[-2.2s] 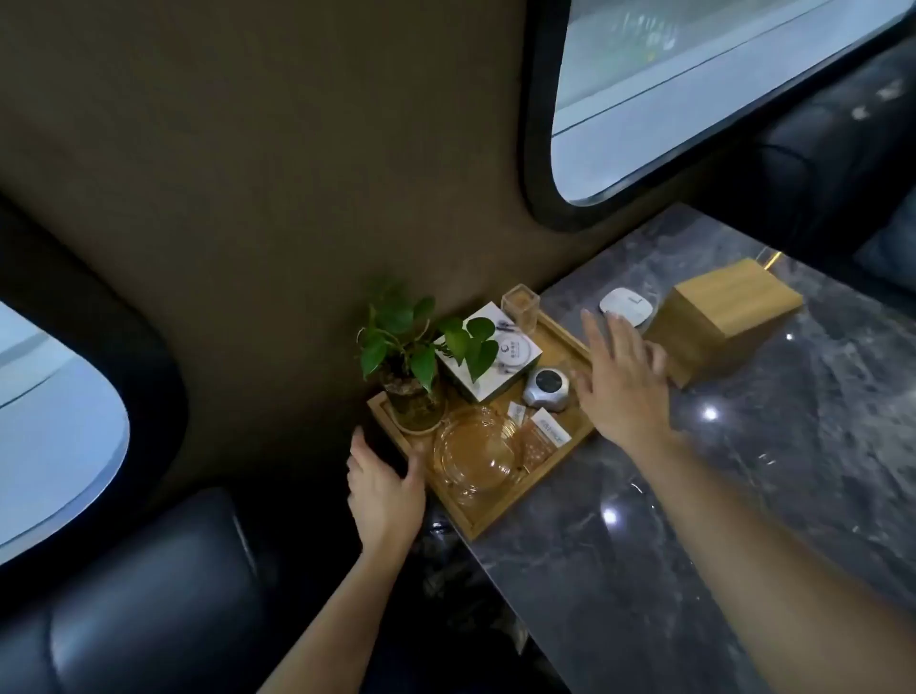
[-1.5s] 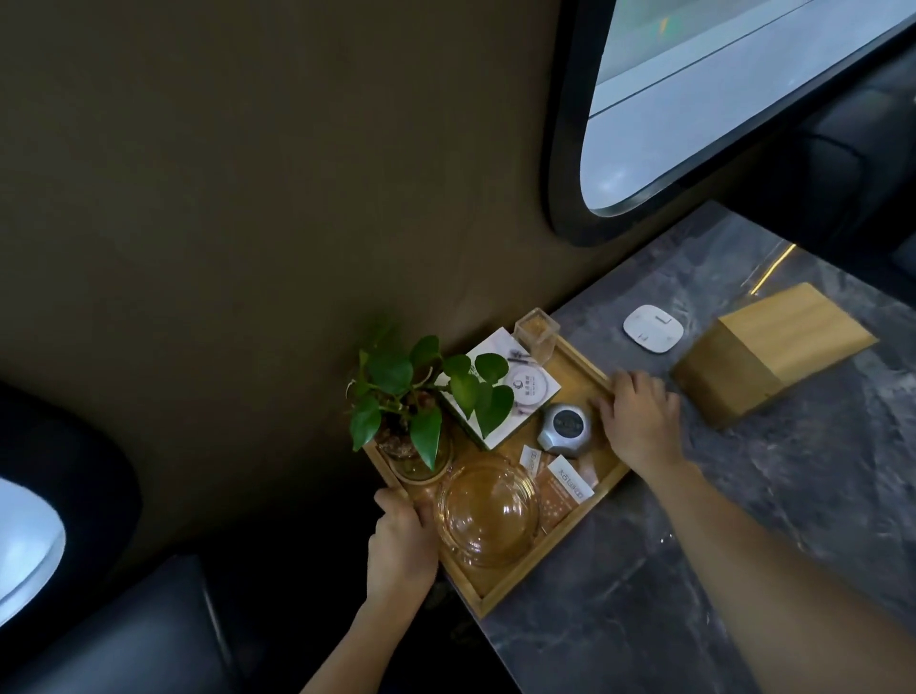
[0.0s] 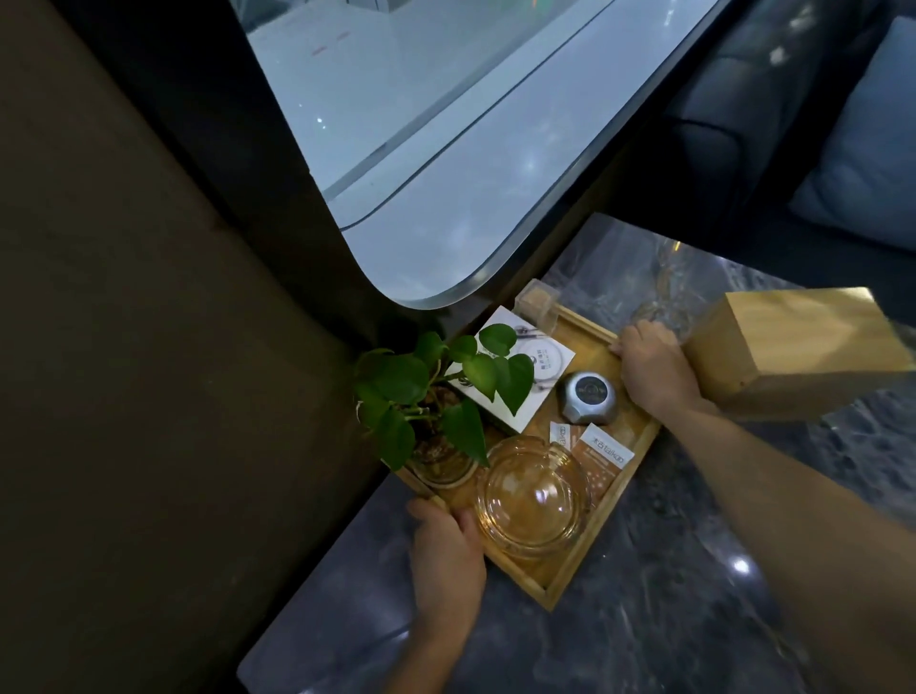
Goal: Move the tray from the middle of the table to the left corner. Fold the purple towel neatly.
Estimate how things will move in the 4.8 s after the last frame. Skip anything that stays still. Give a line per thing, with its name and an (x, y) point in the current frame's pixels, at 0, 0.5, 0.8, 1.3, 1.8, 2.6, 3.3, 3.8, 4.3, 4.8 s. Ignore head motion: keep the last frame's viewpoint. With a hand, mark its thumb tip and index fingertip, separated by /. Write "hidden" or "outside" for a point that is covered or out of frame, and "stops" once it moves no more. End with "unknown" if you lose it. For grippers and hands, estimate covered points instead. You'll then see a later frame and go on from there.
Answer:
left hand: (457, 499)/(444, 510) (461, 504)/(448, 511) (470, 521)/(470, 537) (771, 688)/(698, 530) outside outside outside outside unknown
right hand: (620, 346)/(626, 351) (628, 350)/(625, 333) (636, 388)/(647, 348) (821, 637)/(858, 538) outside outside outside outside unknown

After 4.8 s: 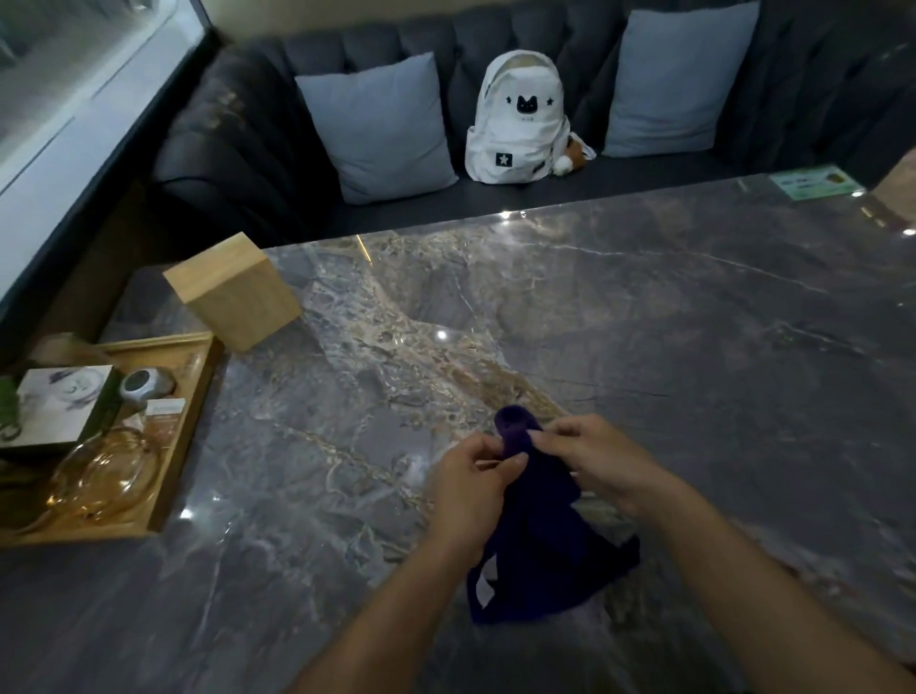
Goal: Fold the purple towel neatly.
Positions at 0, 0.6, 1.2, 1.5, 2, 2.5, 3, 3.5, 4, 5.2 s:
purple towel: (541, 529) (561, 575) (512, 494) (518, 488) (518, 486) (508, 494) (435, 532) (312, 528) (241, 573) (310, 418)
left hand: (522, 458)/(521, 459) (482, 525)/(491, 518) (444, 425)/(446, 421) (449, 420)/(449, 415) (400, 441)/(401, 432) (176, 577)/(144, 556) (126, 603)/(102, 565) (117, 607)/(104, 565) (118, 606)/(105, 564) (120, 591)/(125, 581)
right hand: (516, 434)/(522, 452) (650, 522)/(622, 515) (519, 404)/(525, 384) (430, 489)/(491, 421) (454, 437)/(469, 408) (446, 450)/(469, 416) (380, 475)/(412, 440) (243, 502)/(260, 456) (178, 568)/(179, 558) (257, 423)/(311, 378)

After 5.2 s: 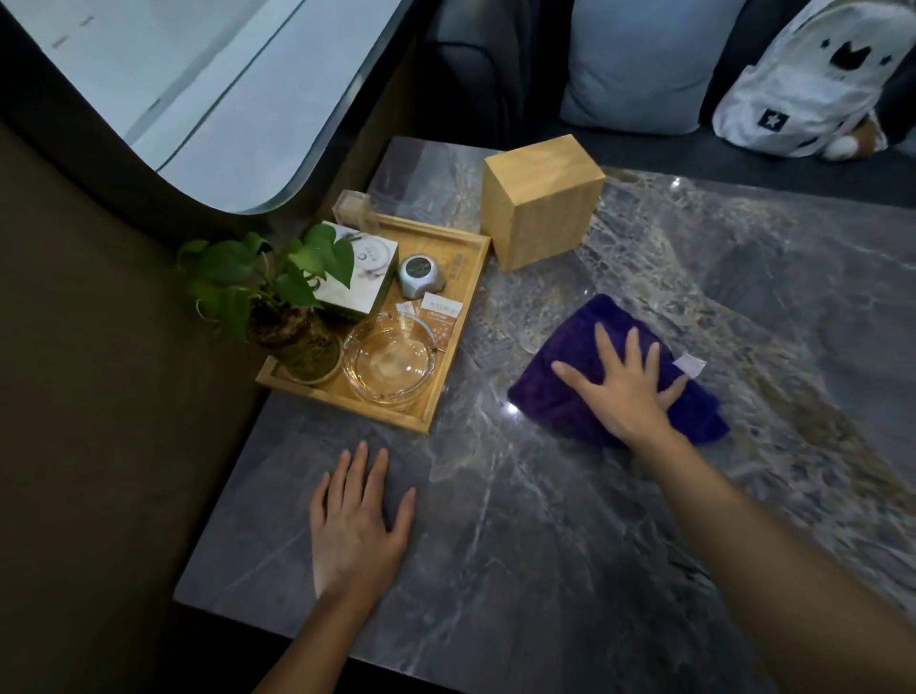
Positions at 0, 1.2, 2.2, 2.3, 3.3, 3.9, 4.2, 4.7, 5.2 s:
purple towel: (613, 378) (744, 554) (770, 560) (779, 561) (824, 334) (759, 538) (744, 519) (730, 515) (728, 517)
left hand: (408, 482)/(382, 463) (405, 490)/(378, 449) (688, 492)/(621, 462) (712, 524)/(626, 466) (701, 356)/(704, 339) (668, 517)/(686, 504) (650, 460)/(652, 430) (641, 456)/(591, 417) (649, 504)/(616, 469)
right hand: (555, 363)/(598, 328) (660, 554)/(665, 487) (749, 484)/(746, 445) (732, 487)/(702, 434) (789, 359)/(774, 347) (754, 555)/(743, 540) (744, 507)/(757, 504) (731, 500)/(765, 450) (721, 503)/(743, 453)

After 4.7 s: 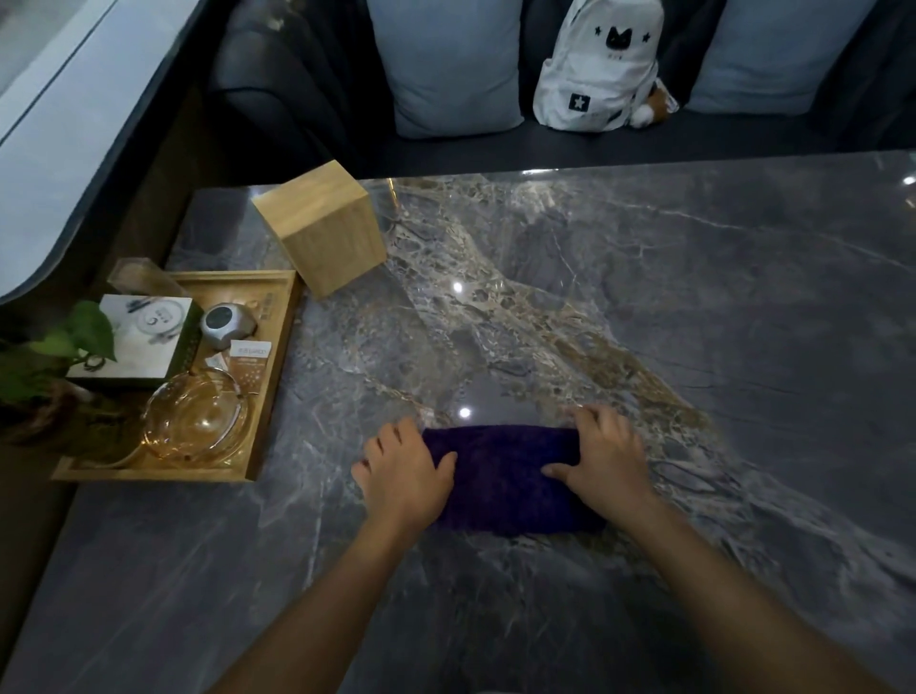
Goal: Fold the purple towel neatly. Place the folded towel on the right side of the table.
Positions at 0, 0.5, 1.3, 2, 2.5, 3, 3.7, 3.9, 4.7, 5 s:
wooden tray with plant and small items: (183, 373) (183, 373) (183, 373) (183, 373) (183, 373) (183, 373) (183, 373) (183, 373) (210, 395) (228, 400)
purple towel: (508, 479) (504, 482) (604, 473) (771, 469) (770, 471) (767, 474) (631, 447) hidden hidden hidden
left hand: (452, 445)/(410, 420) (465, 487)/(439, 462) (533, 413)/(540, 401) (716, 391)/(714, 379) (702, 416)/(687, 394) (576, 385)/(542, 342) (201, 438)/(174, 418) (148, 458)/(114, 444) (144, 451)/(108, 478) (160, 456)/(135, 486)
right hand: (540, 460)/(564, 406) (526, 467)/(544, 415) (615, 469)/(635, 471) (776, 492)/(784, 502) (772, 471)/(799, 475) (638, 422)/(668, 365) (319, 394)/(331, 328) (252, 389)/(260, 328) (226, 282)/(234, 263) (233, 285)/(251, 275)

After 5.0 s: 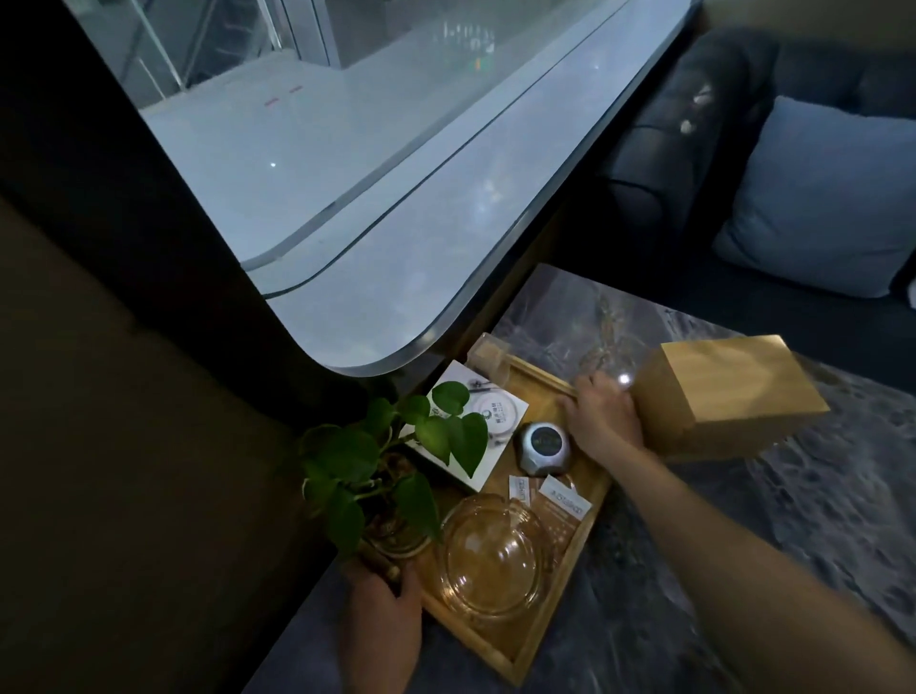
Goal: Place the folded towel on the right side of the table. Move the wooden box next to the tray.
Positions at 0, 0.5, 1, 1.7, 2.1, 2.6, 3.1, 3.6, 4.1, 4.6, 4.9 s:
wooden tray with plant and small items: (487, 508) (483, 528) (417, 660) outside outside (452, 672) stops
wooden tissue box: (724, 396) (724, 396) (724, 396) (724, 396) (724, 396) (724, 396) (724, 396) (724, 396) (725, 399) (655, 445) (557, 451)
left hand: (421, 558)/(377, 561) (400, 573)/(384, 575) outside outside outside outside (562, 577)/(517, 526) (671, 370)/(634, 377) (671, 356)/(709, 376) (627, 419)/(617, 395) (534, 445)/(514, 421)
right hand: (558, 395)/(572, 387) (571, 395)/(578, 397) (533, 469)/(547, 471) (471, 551)/(483, 549) (467, 553)/(484, 552) (477, 566)/(493, 518) (632, 521)/(650, 479) (819, 381)/(854, 365) (795, 373)/(773, 385) (712, 403)/(684, 407) (598, 421)/(583, 422)

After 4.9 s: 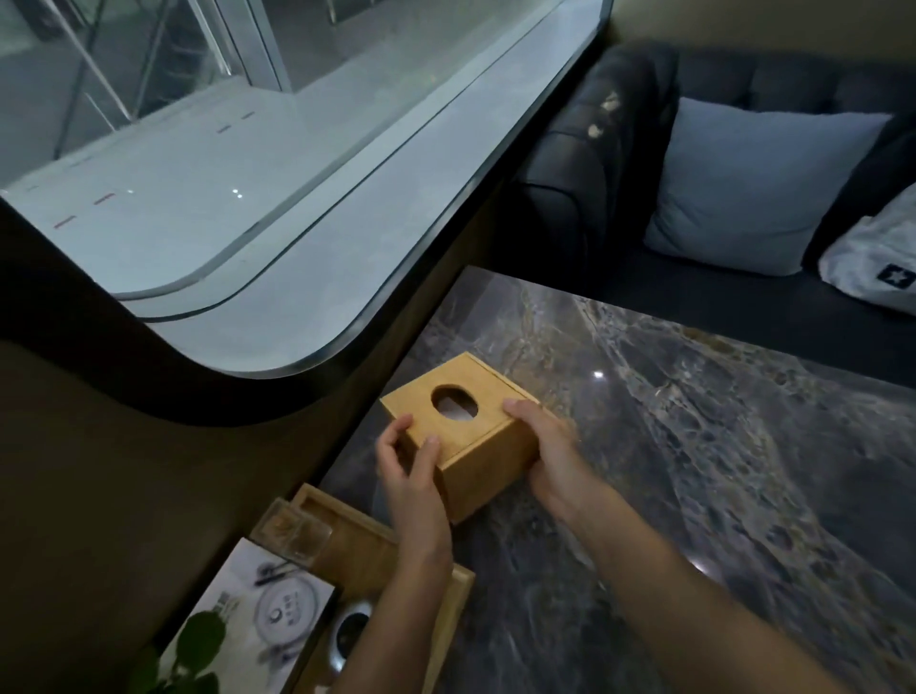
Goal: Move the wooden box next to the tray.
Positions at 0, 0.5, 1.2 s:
wooden tissue box: (464, 434) (437, 442) (373, 449)
left hand: (435, 428)/(416, 409) (469, 470)/(414, 418) (416, 491)/(389, 442)
right hand: (498, 402)/(492, 406) (477, 409)/(509, 394) (407, 416)/(426, 410)

